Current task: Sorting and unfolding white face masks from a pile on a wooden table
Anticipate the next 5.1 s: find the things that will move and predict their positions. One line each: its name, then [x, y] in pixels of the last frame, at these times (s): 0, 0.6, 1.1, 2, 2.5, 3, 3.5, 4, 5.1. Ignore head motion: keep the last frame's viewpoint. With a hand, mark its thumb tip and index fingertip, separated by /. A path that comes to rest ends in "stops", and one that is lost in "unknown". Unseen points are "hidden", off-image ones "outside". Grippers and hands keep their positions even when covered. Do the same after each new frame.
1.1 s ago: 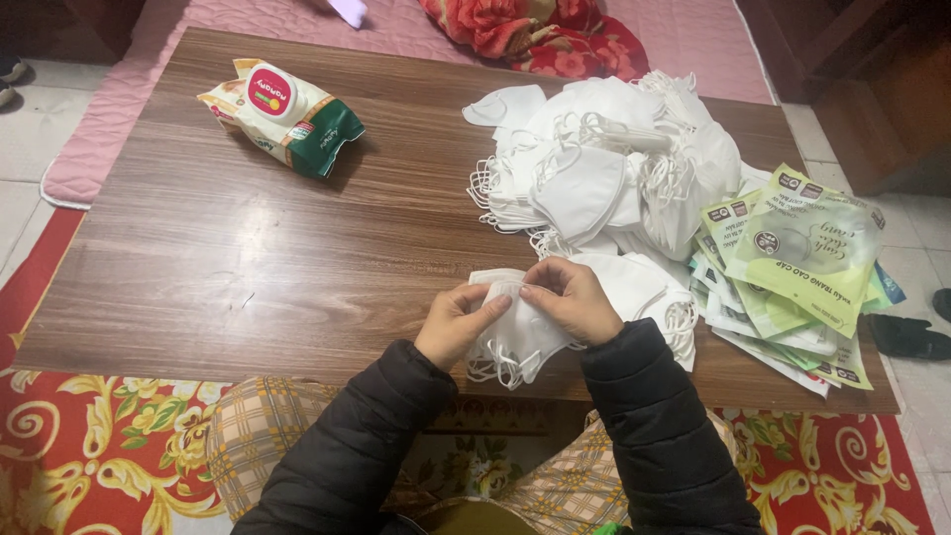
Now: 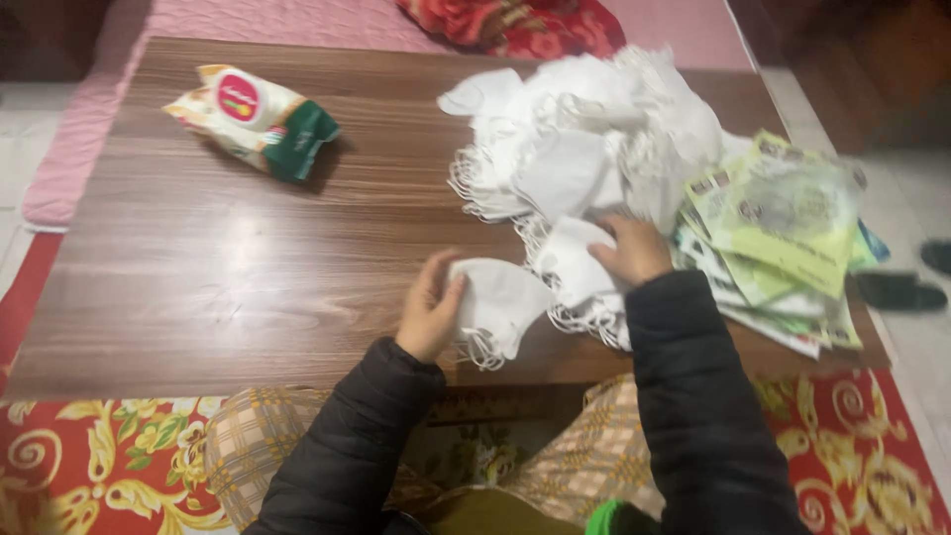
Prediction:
small stack of white face masks: [498, 305] [492, 309] [440, 272] [441, 306] [452, 303] [441, 288] [463, 295] stops
single white face mask: [575, 259] [554, 246] [580, 208] [478, 292] [484, 301] hidden hidden hidden hidden
left hand: [465, 278]/[460, 251] [463, 308]/[468, 282] [417, 264]/[422, 255] [421, 270]/[426, 268] [428, 264]/[428, 266] [410, 261]/[411, 267] [435, 267]/[438, 272] stops
right hand: [593, 249]/[601, 226] [591, 239]/[588, 240] [543, 229]/[554, 222] [464, 278]/[459, 268] [479, 273]/[476, 262] [554, 230]/[562, 227] [559, 235]/[566, 227] [560, 234]/[564, 231] [561, 236]/[562, 237]

